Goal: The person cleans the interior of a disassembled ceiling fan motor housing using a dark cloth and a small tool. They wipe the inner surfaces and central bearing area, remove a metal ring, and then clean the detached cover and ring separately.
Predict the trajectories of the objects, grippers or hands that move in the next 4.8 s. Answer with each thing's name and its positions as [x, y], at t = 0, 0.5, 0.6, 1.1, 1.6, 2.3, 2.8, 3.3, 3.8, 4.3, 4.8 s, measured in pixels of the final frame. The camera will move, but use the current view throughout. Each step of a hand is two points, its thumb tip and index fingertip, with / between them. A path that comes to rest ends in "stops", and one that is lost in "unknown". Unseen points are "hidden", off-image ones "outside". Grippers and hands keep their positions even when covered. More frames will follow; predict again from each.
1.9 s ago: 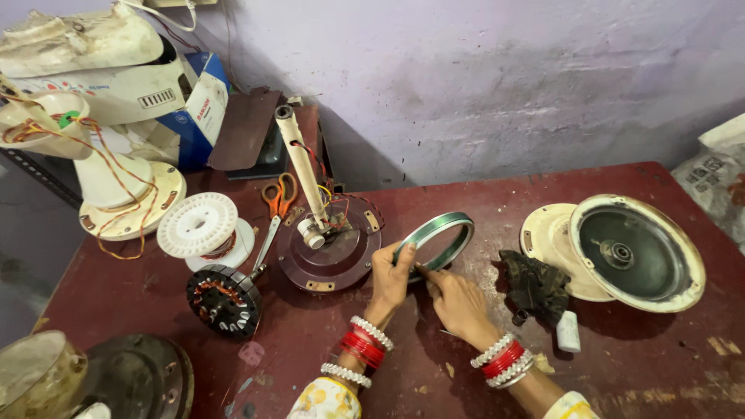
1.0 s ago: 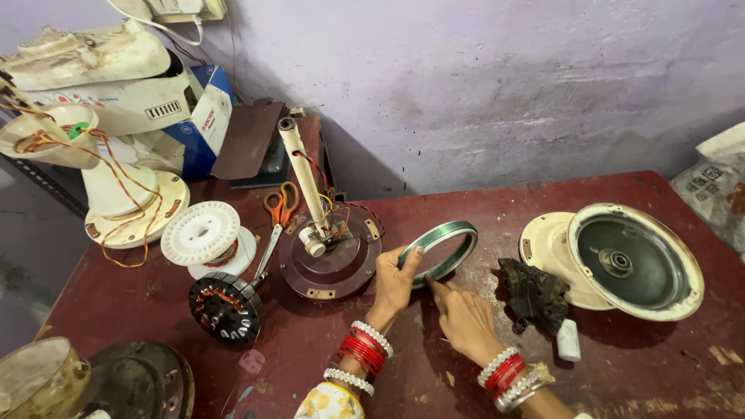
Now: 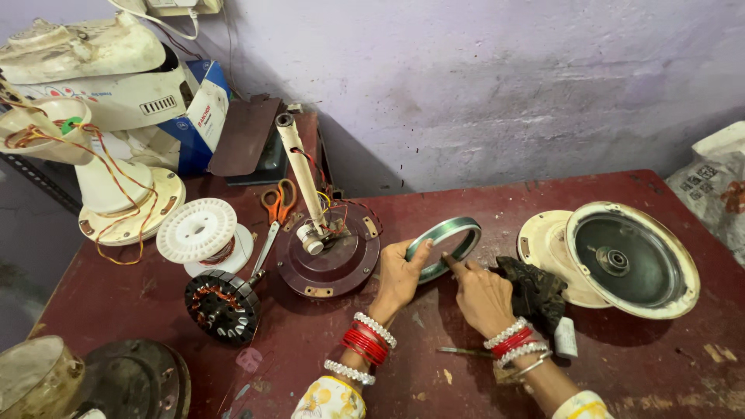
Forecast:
left hand: [430, 241]/[423, 261] [434, 239]/[426, 259] [433, 239]/[424, 260] [429, 239]/[420, 260] [427, 239]/[421, 260] [431, 248]/[419, 250] [441, 240]/[431, 258] [440, 236]/[429, 255] [439, 239]/[432, 255] [449, 244]/[441, 257] [450, 243]/[439, 259]
right hand: [464, 278]/[445, 253] [467, 287]/[452, 261] [424, 286]/[412, 276] [425, 288]/[413, 274] [446, 288]/[432, 273] [466, 287]/[445, 260] [441, 298]/[427, 285] [435, 293]/[424, 277] [466, 286]/[448, 266] [470, 282]/[455, 257] [458, 295]/[445, 280]

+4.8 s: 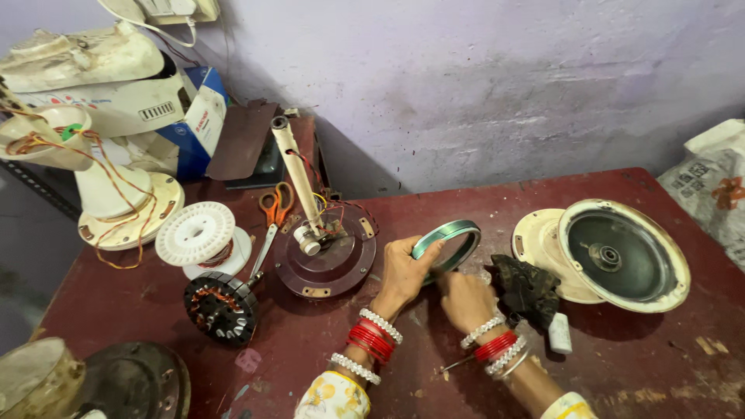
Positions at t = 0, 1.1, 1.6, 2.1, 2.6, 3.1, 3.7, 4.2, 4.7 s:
right hand: [451, 294]/[438, 279] [452, 291]/[435, 278] [458, 281]/[440, 260] [458, 284]/[445, 263] [435, 290]/[429, 285] [429, 290]/[421, 280] [461, 278]/[447, 254] [433, 286]/[423, 274] [428, 286]/[417, 273]

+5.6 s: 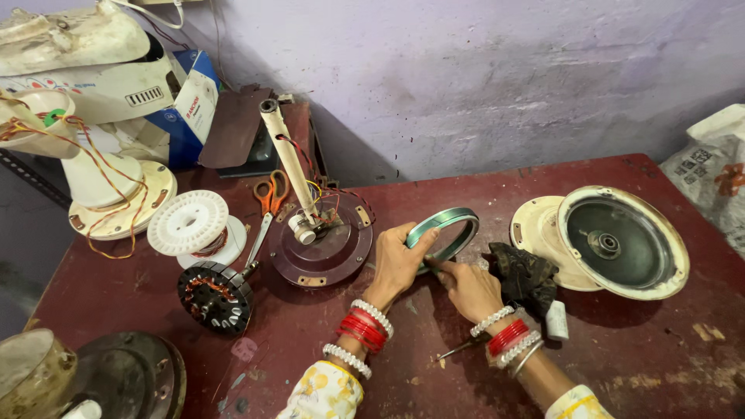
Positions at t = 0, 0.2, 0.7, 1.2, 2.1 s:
left hand: [435, 231]/[422, 249] [425, 250]/[403, 234] [420, 236]/[416, 258] [418, 227]/[407, 251] [423, 231]/[413, 255]
right hand: [442, 277]/[432, 262] [447, 280]/[433, 264] [439, 290]/[426, 274] [449, 283]/[429, 259] [462, 280]/[443, 252]

